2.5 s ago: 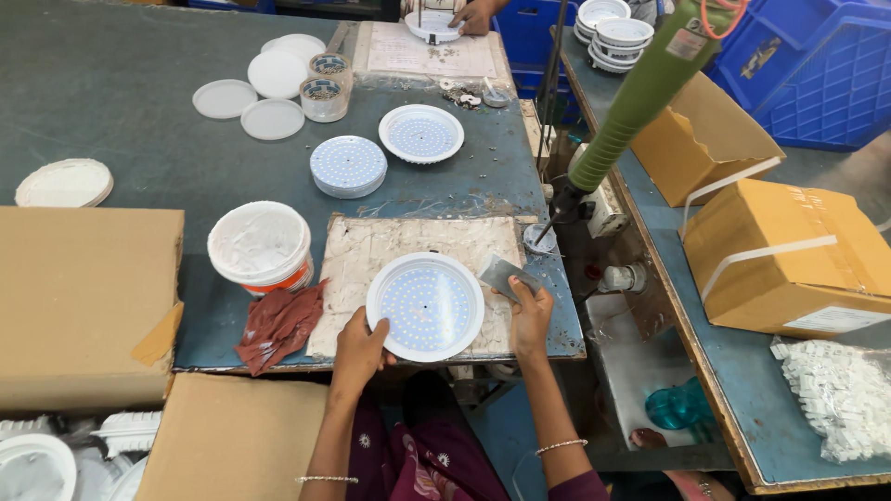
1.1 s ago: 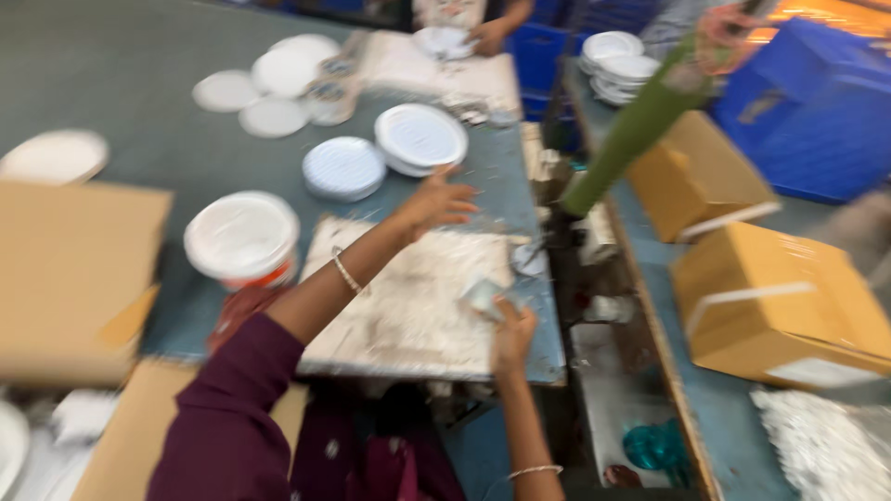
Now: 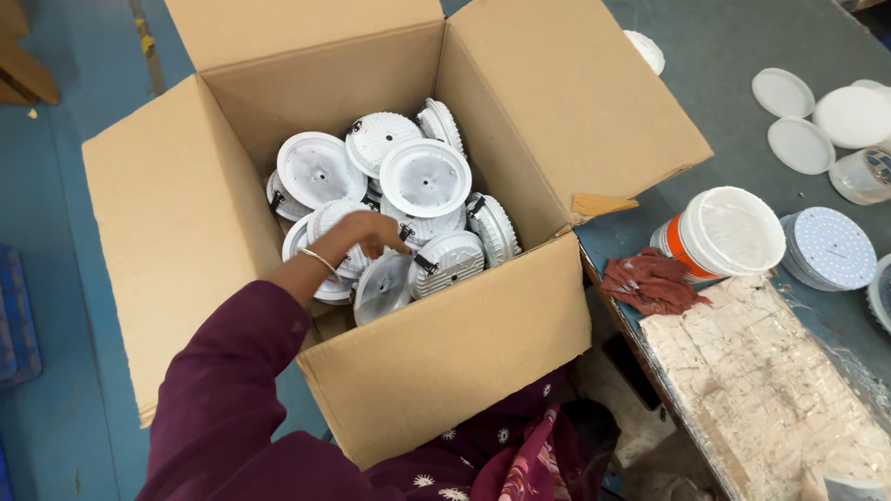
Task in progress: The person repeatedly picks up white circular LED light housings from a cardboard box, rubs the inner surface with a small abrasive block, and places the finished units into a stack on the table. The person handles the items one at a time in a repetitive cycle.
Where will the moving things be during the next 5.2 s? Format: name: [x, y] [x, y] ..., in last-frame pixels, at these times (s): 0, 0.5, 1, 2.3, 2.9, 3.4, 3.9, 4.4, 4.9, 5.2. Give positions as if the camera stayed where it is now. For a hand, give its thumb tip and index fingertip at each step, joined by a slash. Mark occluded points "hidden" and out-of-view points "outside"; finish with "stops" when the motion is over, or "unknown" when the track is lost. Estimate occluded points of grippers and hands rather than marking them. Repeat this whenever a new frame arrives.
small flat gray scraper: hidden hidden outside outside [703, 240] [690, 241] [710, 246] [776, 232] [697, 242] [693, 234]
empty white round light housing: [383, 288] [374, 281] [462, 236] [741, 419] [722, 422] stops
left hand: [406, 255]/[388, 247] [379, 246]/[406, 235] [439, 182]/[469, 156] [737, 363]/[710, 349] [703, 312]/[687, 316] [677, 285]/[690, 200] [674, 282]/[690, 213] [667, 293]/[651, 292] [665, 302]/[635, 257] [664, 280]/[646, 245]

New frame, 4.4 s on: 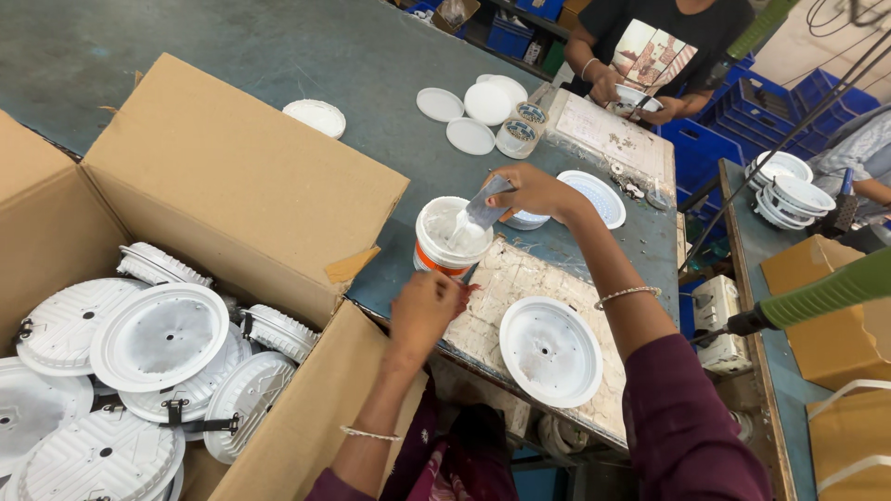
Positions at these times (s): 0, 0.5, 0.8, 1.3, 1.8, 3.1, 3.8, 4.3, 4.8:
small flat gray scraper: [487, 203] [452, 235] [448, 229] [471, 201] [467, 221] [558, 333] [585, 327] [553, 302] [532, 347]
left hand: [456, 288]/[447, 292] [459, 295]/[417, 275] [450, 277]/[421, 259] [463, 287]/[453, 281] [512, 320]/[498, 314] [508, 308]/[504, 314] stops
right hand: [488, 203]/[482, 196] [450, 243]/[442, 229] [439, 240]/[432, 222] [462, 201]/[463, 183] [459, 216]/[456, 197] [555, 355]/[553, 329] [585, 321]/[588, 332] [551, 303]/[555, 311] [554, 360]/[523, 340]

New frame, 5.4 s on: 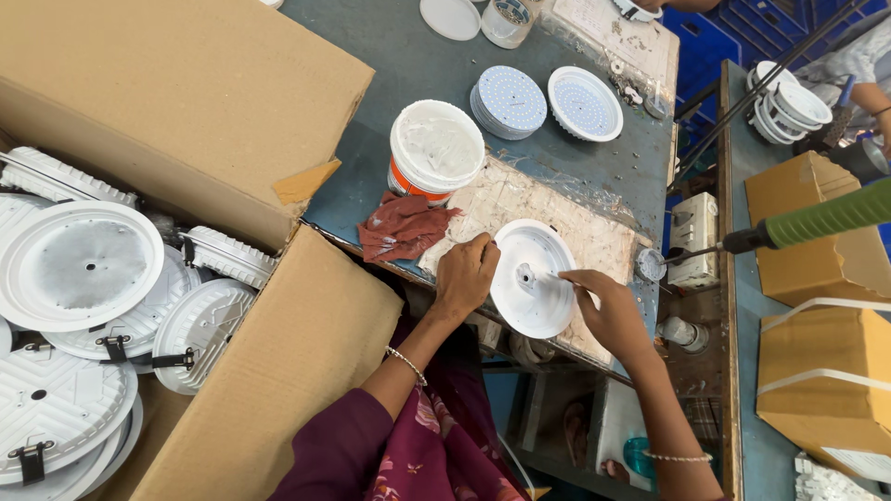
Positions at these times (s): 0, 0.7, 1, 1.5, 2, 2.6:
small flat gray scraper: [561, 280] [550, 274] [555, 292] [529, 268] [550, 277] [546, 242]
right hand: [579, 290]/[563, 276] [552, 280]/[549, 271] [564, 298]/[553, 287] [527, 271]/[530, 272] [551, 285]/[552, 273] [537, 247]/[543, 255]

